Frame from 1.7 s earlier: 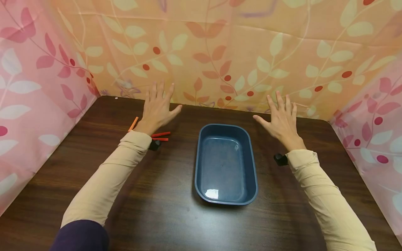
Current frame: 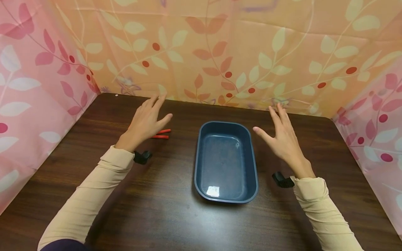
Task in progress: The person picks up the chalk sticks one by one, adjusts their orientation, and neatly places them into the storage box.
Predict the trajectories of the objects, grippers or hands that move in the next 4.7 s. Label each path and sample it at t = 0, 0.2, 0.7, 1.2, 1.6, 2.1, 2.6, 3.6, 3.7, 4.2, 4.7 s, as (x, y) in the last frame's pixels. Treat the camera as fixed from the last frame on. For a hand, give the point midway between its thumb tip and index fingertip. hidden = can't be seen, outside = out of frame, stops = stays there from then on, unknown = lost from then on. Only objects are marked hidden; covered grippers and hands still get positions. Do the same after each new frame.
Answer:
red chalk stick: (159, 137) (159, 137) (159, 137) (159, 137) (159, 137) (159, 137) (159, 137) (158, 137) (158, 137) (161, 136) (168, 131)
left hand: (168, 104) (167, 105) (166, 110) (164, 115) (163, 118) (163, 126) (160, 134) (157, 138) (157, 139) (159, 137) (166, 133)
right hand: (263, 117) (262, 119) (257, 126) (251, 134) (247, 139) (241, 146) (240, 148) unknown

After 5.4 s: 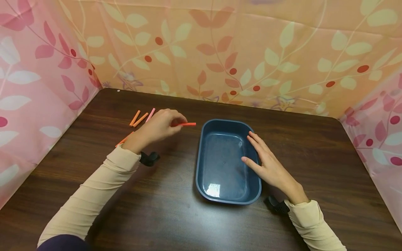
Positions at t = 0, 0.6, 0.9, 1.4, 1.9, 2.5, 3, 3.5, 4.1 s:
red chalk stick: (185, 124) (200, 126) (208, 126) (219, 130) (224, 132) (227, 133) (228, 136) (226, 136) (224, 137)
left hand: (183, 126) (198, 127) (207, 128) (217, 131) (223, 133) (227, 134) (228, 136) (226, 136) (224, 135)

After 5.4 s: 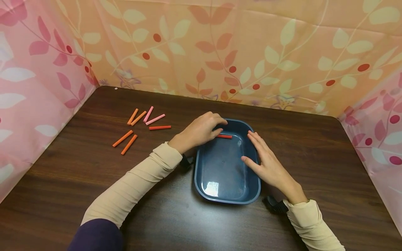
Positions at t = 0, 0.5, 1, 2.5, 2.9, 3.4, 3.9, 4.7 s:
left hand: (224, 128) (215, 122) (200, 119) (170, 120) (165, 124) (161, 128) (160, 129) (163, 127)

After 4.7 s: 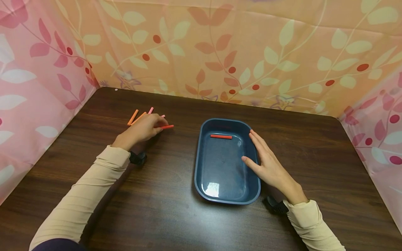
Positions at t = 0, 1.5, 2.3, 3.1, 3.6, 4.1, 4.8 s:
red chalk stick: (164, 128) (190, 123) (210, 127) (222, 131) (223, 133) (225, 135) (224, 137)
left hand: (163, 128) (189, 123) (210, 129) (222, 133) (224, 134) stops

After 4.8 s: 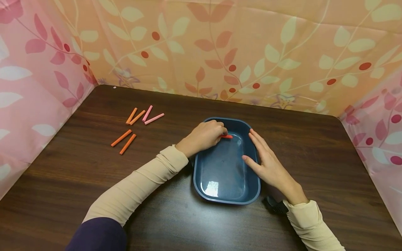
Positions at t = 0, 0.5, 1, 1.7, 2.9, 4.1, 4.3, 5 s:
left hand: (223, 136) (224, 136) (223, 138) (224, 135) (215, 123) (192, 122) (186, 123) (166, 127)

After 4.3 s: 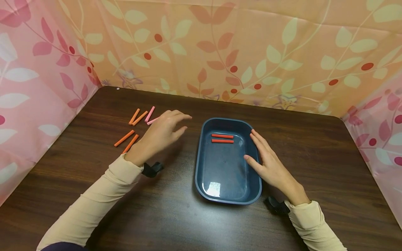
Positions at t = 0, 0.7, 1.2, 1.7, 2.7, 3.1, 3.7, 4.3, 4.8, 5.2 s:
dark orange chalk stick: (131, 144) (131, 144) (131, 144) (131, 144) (131, 144) (131, 143) (134, 143) (146, 139) (154, 139) (160, 136)
left hand: (188, 123) (169, 128) (162, 130) (150, 128) (136, 138) (134, 141) (133, 144) (147, 140) (154, 141) (160, 138)

